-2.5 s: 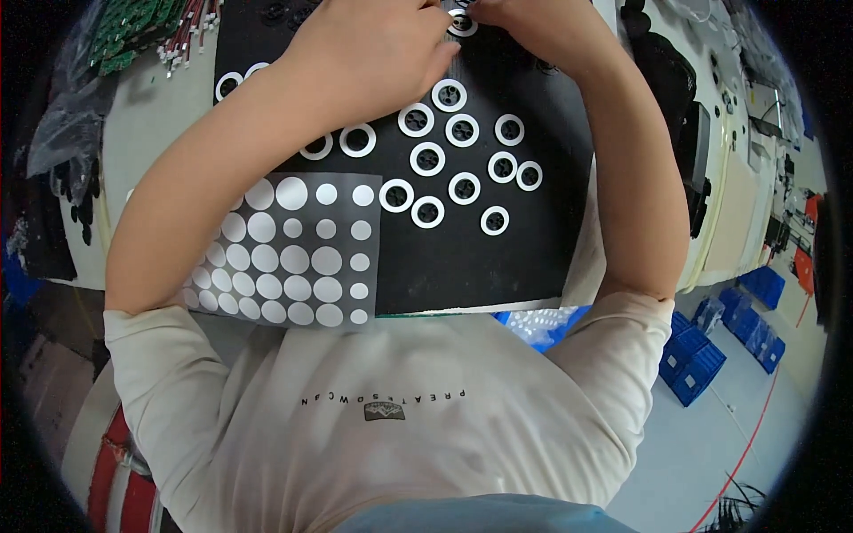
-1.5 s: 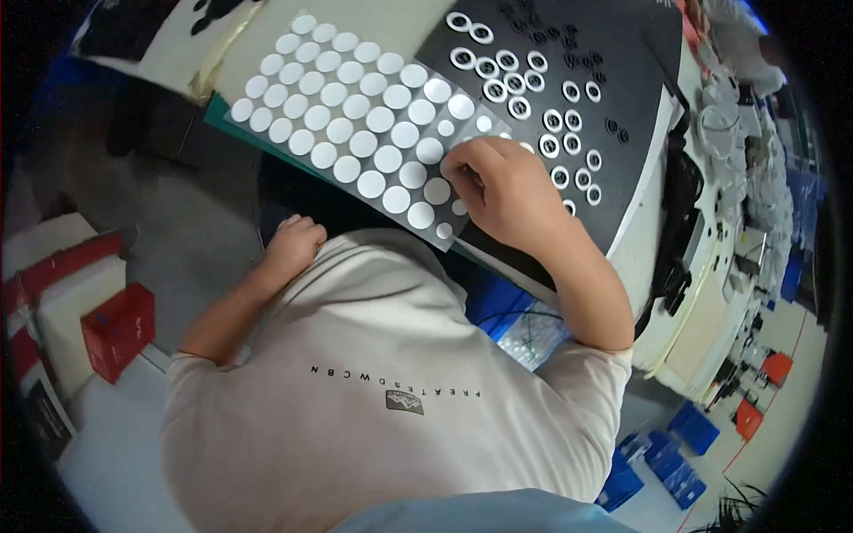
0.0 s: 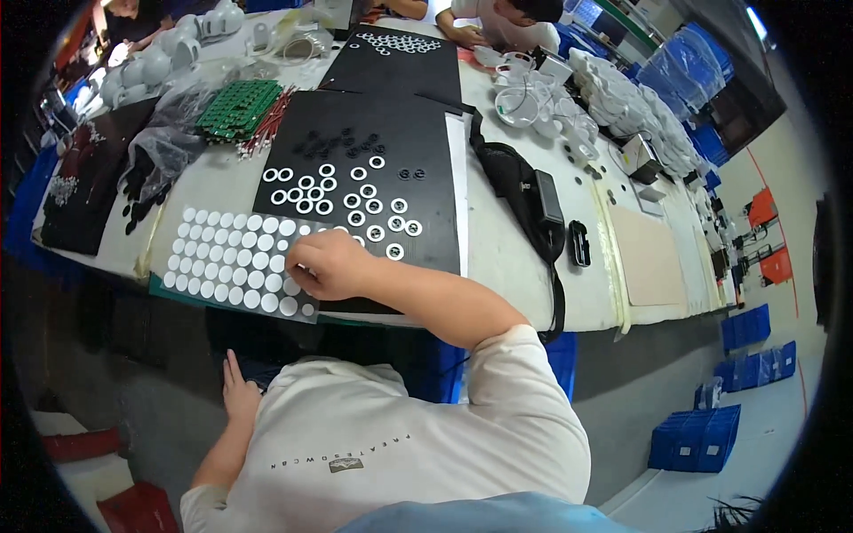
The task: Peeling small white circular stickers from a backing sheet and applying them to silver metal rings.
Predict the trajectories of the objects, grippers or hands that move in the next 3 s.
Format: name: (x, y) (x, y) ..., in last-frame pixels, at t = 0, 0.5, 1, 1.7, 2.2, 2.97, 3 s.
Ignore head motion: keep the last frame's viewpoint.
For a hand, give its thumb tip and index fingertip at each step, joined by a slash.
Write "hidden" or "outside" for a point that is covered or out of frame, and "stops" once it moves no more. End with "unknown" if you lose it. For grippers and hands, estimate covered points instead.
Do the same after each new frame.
smartphone: hidden hidden hidden (230, 426) (243, 444) (260, 387) (258, 387)
left hand: (254, 387)/(244, 371) (236, 455)/(229, 441) (253, 425)/(221, 406) (212, 415)/(239, 404) (249, 432)/(241, 412) (256, 399)/(258, 390) (253, 398)/(254, 387)
right hand: (299, 268)/(296, 265) (301, 264)/(297, 261) (306, 265)/(304, 261) (313, 245)/(308, 240) (312, 247)/(306, 245) (317, 250)/(313, 235) (320, 247)/(316, 232)

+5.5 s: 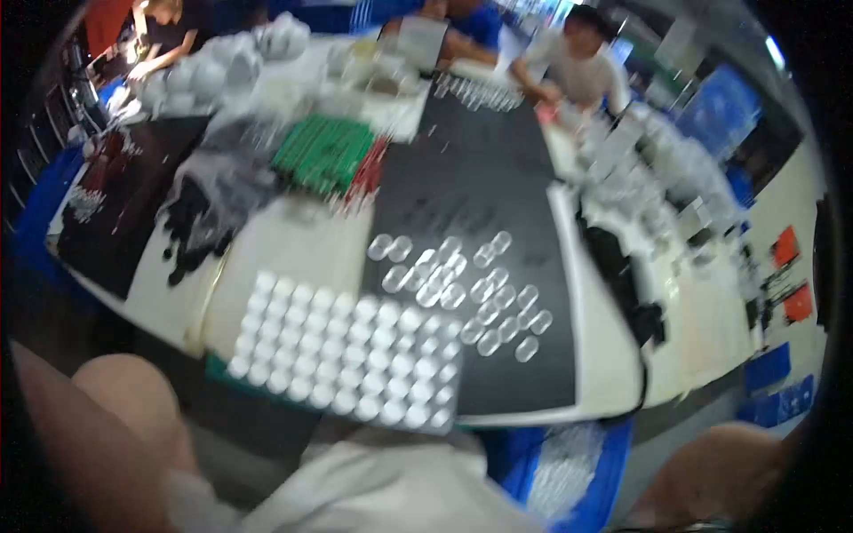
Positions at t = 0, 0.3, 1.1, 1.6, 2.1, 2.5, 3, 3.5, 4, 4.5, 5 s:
backing sheet of white stickers: (341, 354) (341, 354) (341, 354) (341, 354) (341, 354) (351, 327) (333, 352) (346, 349) stops
white ring sticker: hidden hidden hidden hidden (553, 213) (522, 239) (516, 240) (522, 237) (516, 241) stops
left hand: (228, 415)/(238, 400) (337, 472)/(347, 460) (354, 440)/(335, 443) (422, 314)/(435, 304) (416, 337)/(433, 319) (426, 325)/(447, 299) (391, 354)/(408, 328) (521, 264)/(520, 247) (501, 255)/(496, 237) (401, 316)/(403, 301) (392, 326)/(397, 309)

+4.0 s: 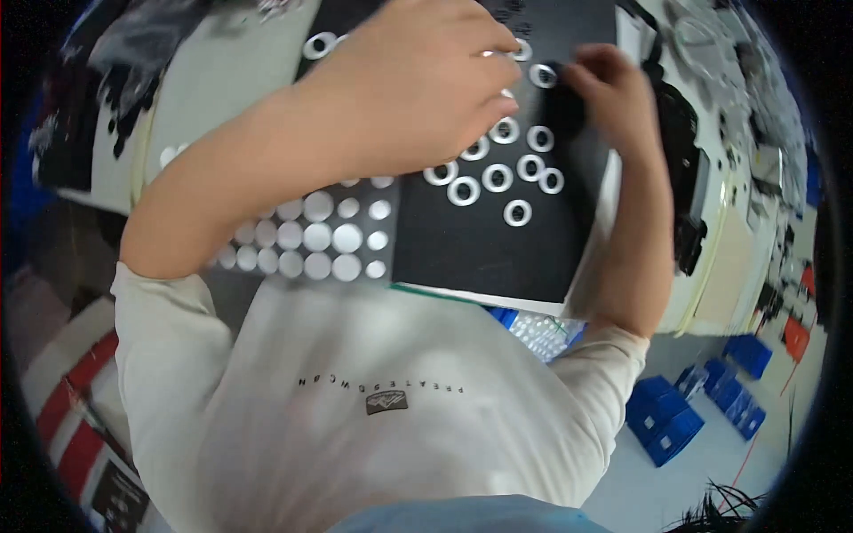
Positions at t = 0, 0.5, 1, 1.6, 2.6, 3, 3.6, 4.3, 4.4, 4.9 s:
backing sheet of white stickers: (273, 211) (275, 198) (277, 198) (269, 188) (278, 198) stops
white ring sticker: hidden hidden hidden hidden (566, 92) (566, 96) (568, 119) stops
left hand: (502, 106)/(502, 76) (347, 162)/(351, 143) (339, 171)/(343, 151) (331, 173)/(341, 151) (543, 113)/(556, 93) (546, 114)/(551, 93) (475, 109)/(492, 63) (305, 174)/(309, 146) (304, 168)/(308, 138) (298, 175)/(303, 142)
right hand: (571, 70)/(576, 58) (370, 257)/(352, 244) (367, 253)/(355, 239) (354, 244)/(346, 230) (572, 84)/(583, 76) (573, 90)/(584, 77) (595, 115)/(600, 104) (367, 225)/(334, 216) (366, 217)/(339, 207) (361, 284)/(350, 268)

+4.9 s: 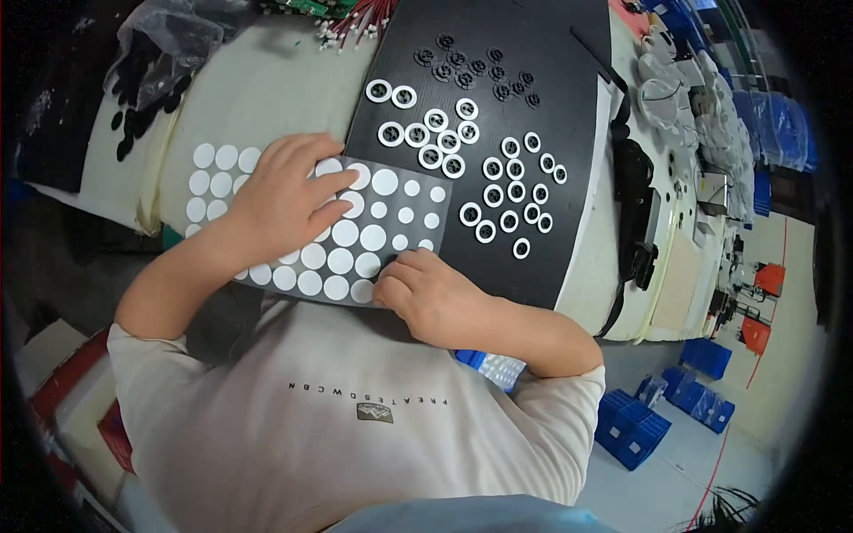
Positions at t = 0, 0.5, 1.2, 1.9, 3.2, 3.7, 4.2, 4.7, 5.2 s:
white ring sticker: hidden hidden (452, 51) (410, 58) stops
white ring sticker: hidden hidden hidden hidden hidden (436, 265) (452, 102) (454, 79) (446, 83)
left hand: (338, 205)/(351, 174) (342, 206)/(352, 174) (407, 97)/(409, 56) (392, 92)/(392, 62) (401, 152)/(367, 152) (406, 138)/(406, 130) (414, 112)/(413, 99) (422, 141)/(427, 95) (425, 148)/(431, 97)
right hand: (394, 309)/(384, 295) (408, 313)/(396, 309) (460, 38)/(465, 21) (415, 47)/(425, 38) (381, 260)/(370, 245) (440, 255)/(450, 249) (465, 96)/(470, 85) (463, 70)/(474, 60) (455, 77)/(469, 65)

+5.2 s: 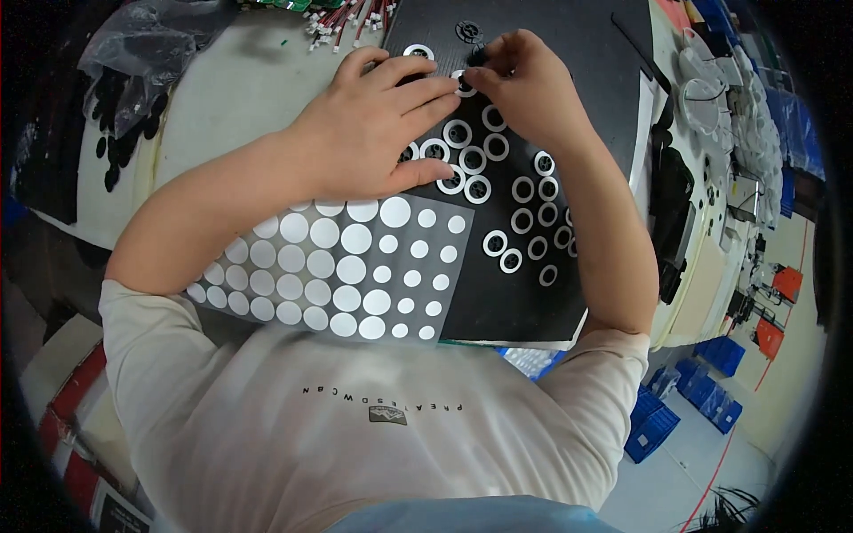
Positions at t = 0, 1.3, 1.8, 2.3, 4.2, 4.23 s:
left hand: (441, 165)/(448, 101) (443, 158)/(449, 97) (441, 123)/(452, 96) (403, 124)/(435, 113) (496, 127)/(500, 82) (493, 131)/(496, 84)
right hand: (476, 73)/(492, 57) (479, 76)/(475, 59) (433, 245)/(425, 231) (407, 229)/(387, 220) (565, 51)/(579, 36) (563, 52)/(577, 36)

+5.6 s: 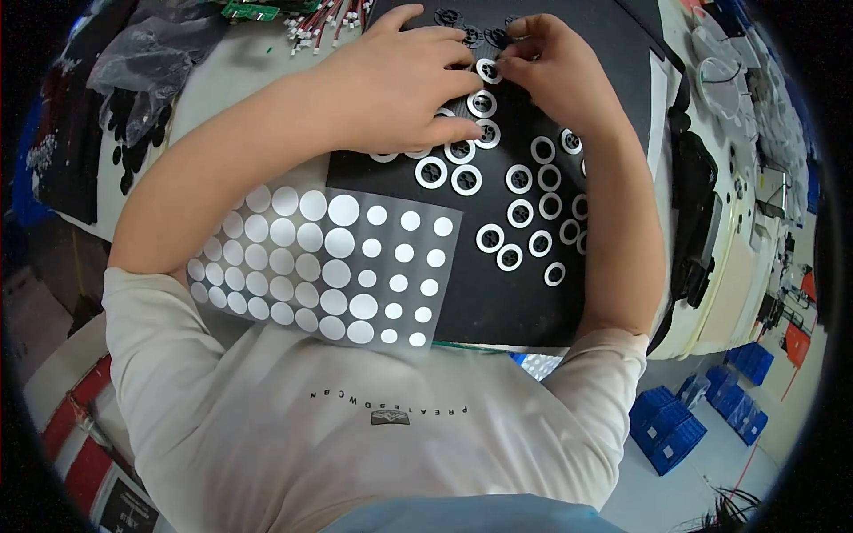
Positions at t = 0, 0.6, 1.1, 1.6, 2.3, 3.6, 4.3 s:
backing sheet of white stickers: (312, 265) (312, 265) (312, 265) (312, 265) (312, 265) (302, 266) (281, 260)
left hand: (464, 128)/(474, 78) (466, 127)/(471, 70) (472, 111)/(471, 66) (374, 137)/(375, 110) (357, 132)/(359, 115) (358, 138)/(370, 97) (288, 256)/(270, 223)
right hand: (505, 58)/(513, 30) (494, 64)/(507, 35) (520, 52)/(524, 25) (383, 251)/(368, 246) (373, 320)/(355, 304) (403, 334)/(378, 325) (570, 52)/(575, 45)

